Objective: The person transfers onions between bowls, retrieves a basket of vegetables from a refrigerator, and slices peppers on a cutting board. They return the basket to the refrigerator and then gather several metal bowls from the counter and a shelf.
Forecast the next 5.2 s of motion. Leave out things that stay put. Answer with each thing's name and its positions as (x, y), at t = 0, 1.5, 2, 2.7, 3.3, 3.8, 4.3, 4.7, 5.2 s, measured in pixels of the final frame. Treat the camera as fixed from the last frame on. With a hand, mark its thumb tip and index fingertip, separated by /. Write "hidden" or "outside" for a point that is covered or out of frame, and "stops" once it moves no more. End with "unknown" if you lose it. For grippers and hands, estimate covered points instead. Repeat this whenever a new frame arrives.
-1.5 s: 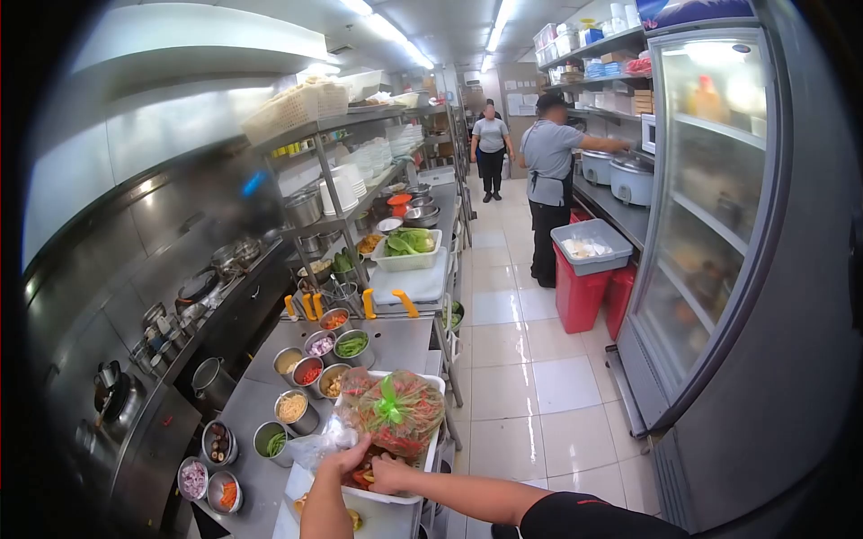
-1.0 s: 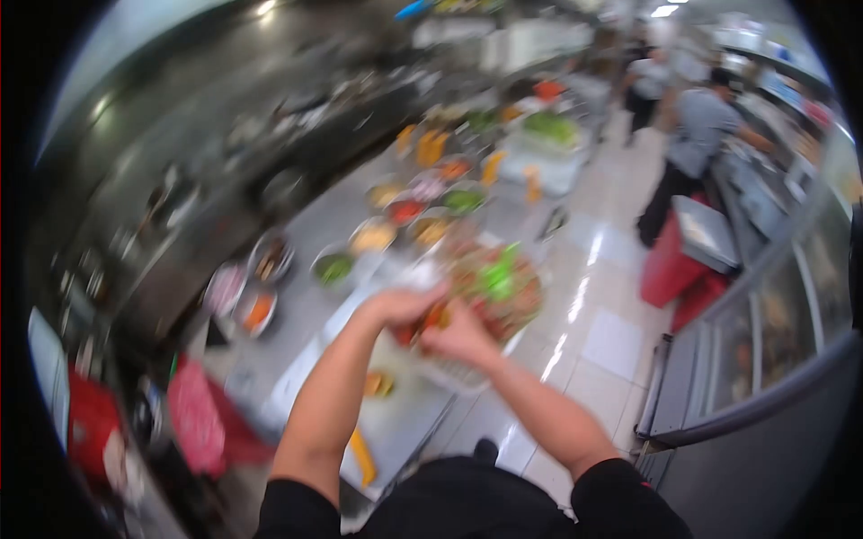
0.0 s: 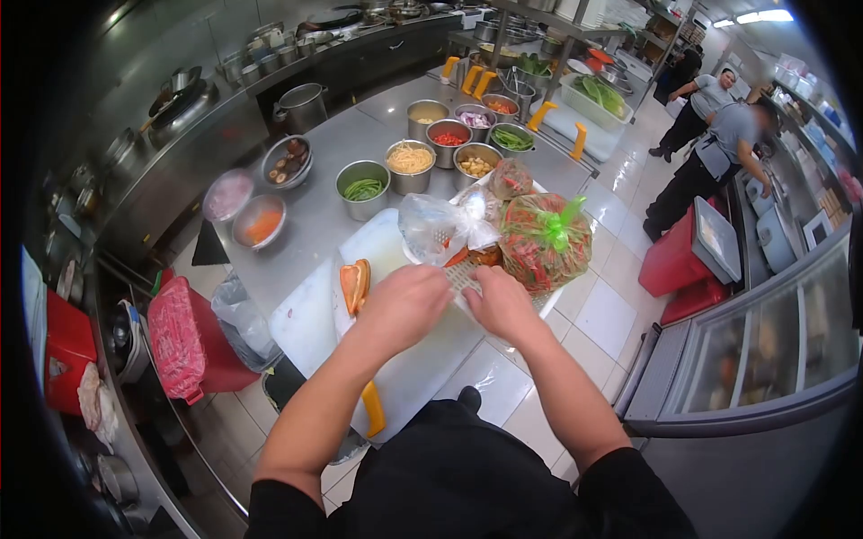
crumpled clear plastic bag: (441, 226) (430, 216) (493, 212) (513, 318) (493, 308) stops
yellow-handled knife: (367, 384) (367, 384) (367, 384) (367, 384) (367, 384) (367, 384) (367, 384) (367, 384) (334, 368)
red-orange pepper wedge: hidden hidden hidden (452, 254) (435, 207) (334, 265) (313, 308) (304, 313) (302, 304)
yellow-orange pepper wedge: hidden hidden hidden hidden (455, 207) (383, 265) (361, 273) (358, 275) (368, 315)
left hand: (446, 294)/(445, 288) (467, 232)/(480, 201) (481, 217)/(479, 197) (504, 315)/(487, 289) (430, 240)/(413, 228) (326, 278)/(332, 265) (298, 306)/(306, 300) (289, 310)/(280, 306) (373, 408)/(354, 366)
right hand: (467, 296)/(471, 281) (541, 244)/(572, 203) (536, 249)/(557, 212) (459, 264)/(471, 241) (436, 216)/(437, 211) (371, 267)/(384, 253) (369, 281)/(366, 267) (367, 283)/(365, 268) (373, 320)/(376, 302)

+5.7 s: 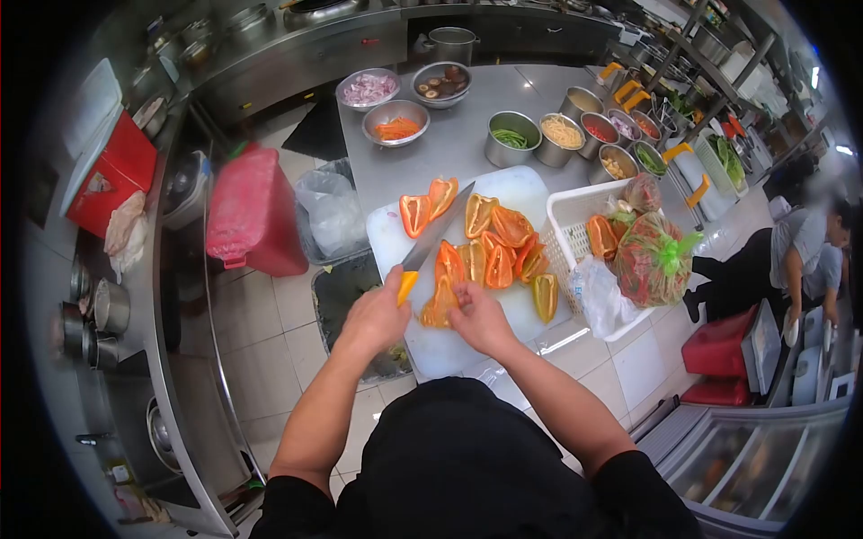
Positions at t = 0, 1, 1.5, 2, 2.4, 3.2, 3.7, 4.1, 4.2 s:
yellow-handled knife: (421, 252) (404, 334) (394, 309) (359, 309) (382, 331) (406, 340) (424, 335) (419, 350) (430, 343)
yellow-orange pepper wedge: (438, 305) (416, 308) (403, 301) (446, 318) (455, 321) (463, 327) (469, 333) stops
left hand: (405, 305)/(392, 268) (400, 396)/(387, 396) (379, 368)/(365, 365) (314, 356)/(308, 350) (324, 354)/(321, 344) (352, 364)/(343, 357) (373, 356)/(363, 348) (370, 375)/(360, 367) (382, 367)/(372, 360)
right hand: (454, 311)/(457, 291) (430, 307)/(436, 285) (415, 322)/(413, 304) (462, 349)/(458, 332) (463, 347)/(470, 328) (456, 347)/(477, 332) (464, 348)/(481, 329) (463, 349)/(479, 339) (463, 349)/(479, 339)

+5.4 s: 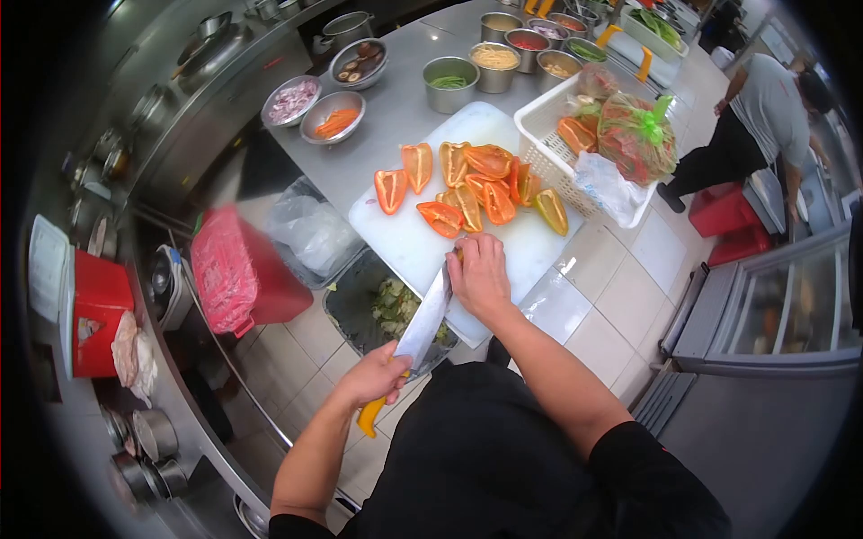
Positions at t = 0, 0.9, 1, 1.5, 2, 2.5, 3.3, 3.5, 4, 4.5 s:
yellow-handled knife: (419, 333) (382, 320) (382, 331) (460, 280) (480, 267) (486, 261) (465, 268) (462, 269) (474, 259) (474, 259)
yellow-orange pepper wedge: (461, 252) (507, 233) (513, 209) (639, 12) (598, 17) hidden hidden hidden hidden hidden
left hand: (410, 361)/(414, 360) (358, 394)/(354, 354) (355, 400)/(352, 364) (454, 330)/(442, 301) (474, 323)/(453, 292) (480, 306)/(463, 285) (468, 307)/(442, 268) (458, 319)/(433, 275) (539, 279)/(529, 235) (571, 137)/(572, 130)
right hand: (451, 260)/(461, 243) (532, 219)/(513, 205) (534, 191)/(511, 178) (655, 2)/outside (605, 7)/(599, 9) outside/(564, 2) (576, 16)/(566, 11) (637, 44)/(629, 36) (714, 169)/(713, 166) (668, 160)/(679, 121)

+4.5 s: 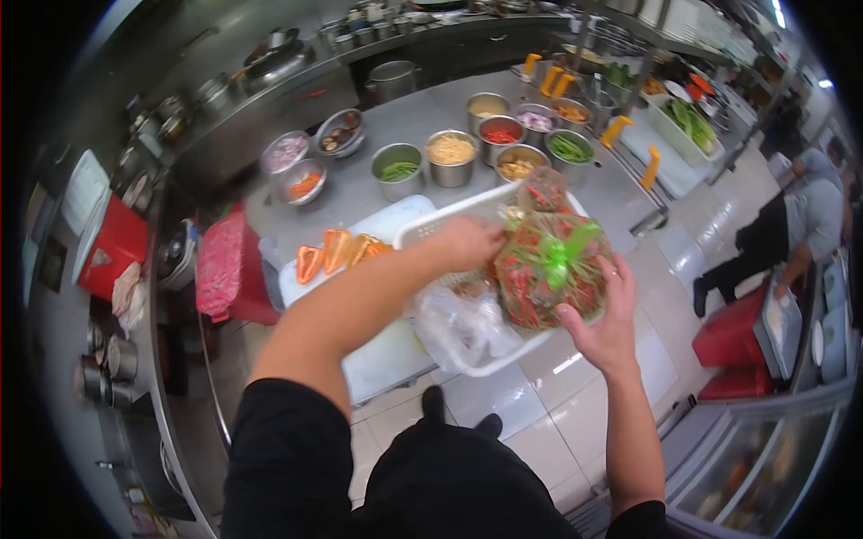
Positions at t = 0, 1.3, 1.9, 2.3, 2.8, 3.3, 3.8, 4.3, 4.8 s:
green bag of red chilies: (553, 272) (555, 265) (680, 250) (670, 273) (617, 259) (540, 256) (538, 258) (523, 236) (549, 260)
crumpled clear plastic bag: (462, 326) (462, 326) (462, 326) (462, 326) (462, 326) (462, 326) (462, 326) (500, 292) (504, 328)
orange pepper half: hidden (421, 198) (378, 229) stops
orange pepper piece: hidden hidden (520, 262) (478, 233) (423, 197) (360, 233) hidden hidden hidden
left hand: (484, 254)/(494, 245) (395, 204)/(417, 188) (453, 252)/(477, 241) (542, 308)/(544, 305) (420, 203)/(422, 192) (357, 236)/(361, 220) (424, 230)/(413, 203) (417, 236)/(425, 233) (417, 240)/(441, 227)
right hand: (565, 310)/(603, 260) (580, 249)/(590, 231) (765, 237)/(756, 228) (745, 258)/(737, 241) (685, 217)/(677, 213) (571, 223)/(575, 219) (559, 269)/(604, 241) (523, 287)/(542, 275) (520, 346)/(552, 315)

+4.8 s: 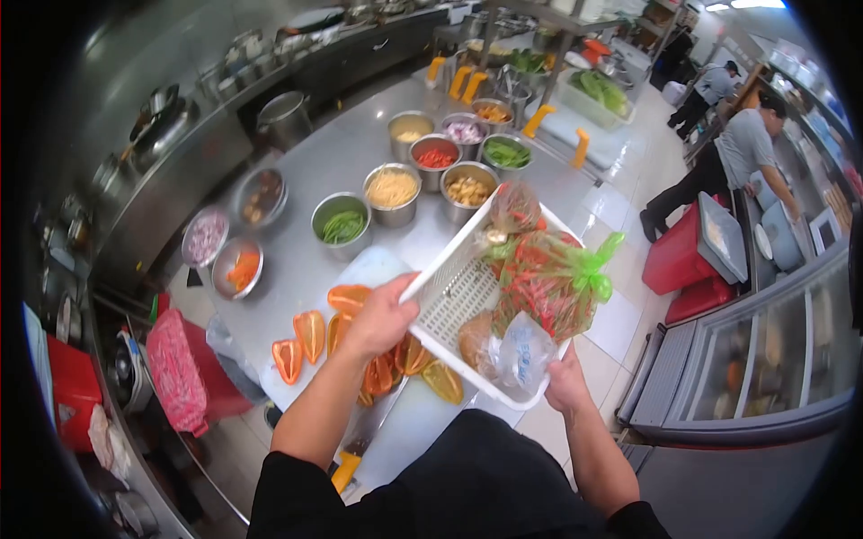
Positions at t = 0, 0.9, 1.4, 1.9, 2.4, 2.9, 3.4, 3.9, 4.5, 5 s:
white perforated plastic basket: (499, 296) (647, 502) hidden hidden hidden hidden hidden hidden hidden hidden
green bag of red chilies: (550, 283) (670, 529) hidden hidden hidden hidden hidden hidden hidden hidden
crumpled clear plastic bag: (523, 354) outside hidden hidden hidden hidden hidden hidden hidden hidden
left hand: (414, 306)/(429, 282) (670, 474)/(673, 483) unknown
right hand: (540, 363)/(551, 322) outside unknown

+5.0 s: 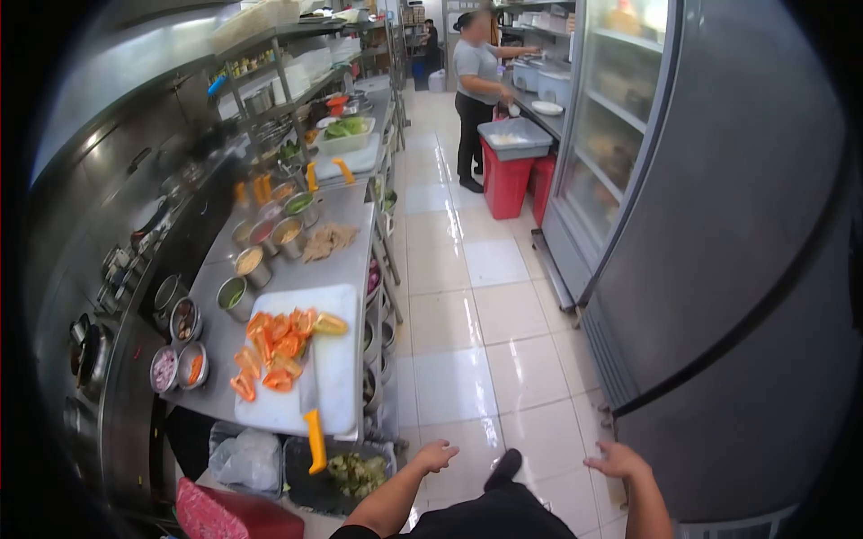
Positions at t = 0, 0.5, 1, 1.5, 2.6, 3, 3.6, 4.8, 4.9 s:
empty steel bowl: hidden hidden (384, 333) (398, 336) (536, 223) (393, 246) (332, 249) stops
empty steel bowl: hidden hidden hidden hidden (555, 231) (391, 243) (330, 244) (278, 265) (284, 282)
left hand: (456, 448)/(446, 446) (433, 397)/(435, 408) (406, 355)/(415, 371) (399, 349)/(399, 353) (553, 273)/(557, 238) (383, 255)/(364, 248) (310, 247)/(305, 244) (265, 273)/(263, 272) (265, 290)/(259, 288)
right hand: (584, 462)/(600, 443) (526, 376)/(532, 368) (539, 388)/(549, 391) (539, 385)/(550, 392) (531, 221)/(523, 218) (402, 238)/(407, 233) (345, 230)/(346, 218) (340, 237)/(340, 237) (342, 243)/(343, 241)

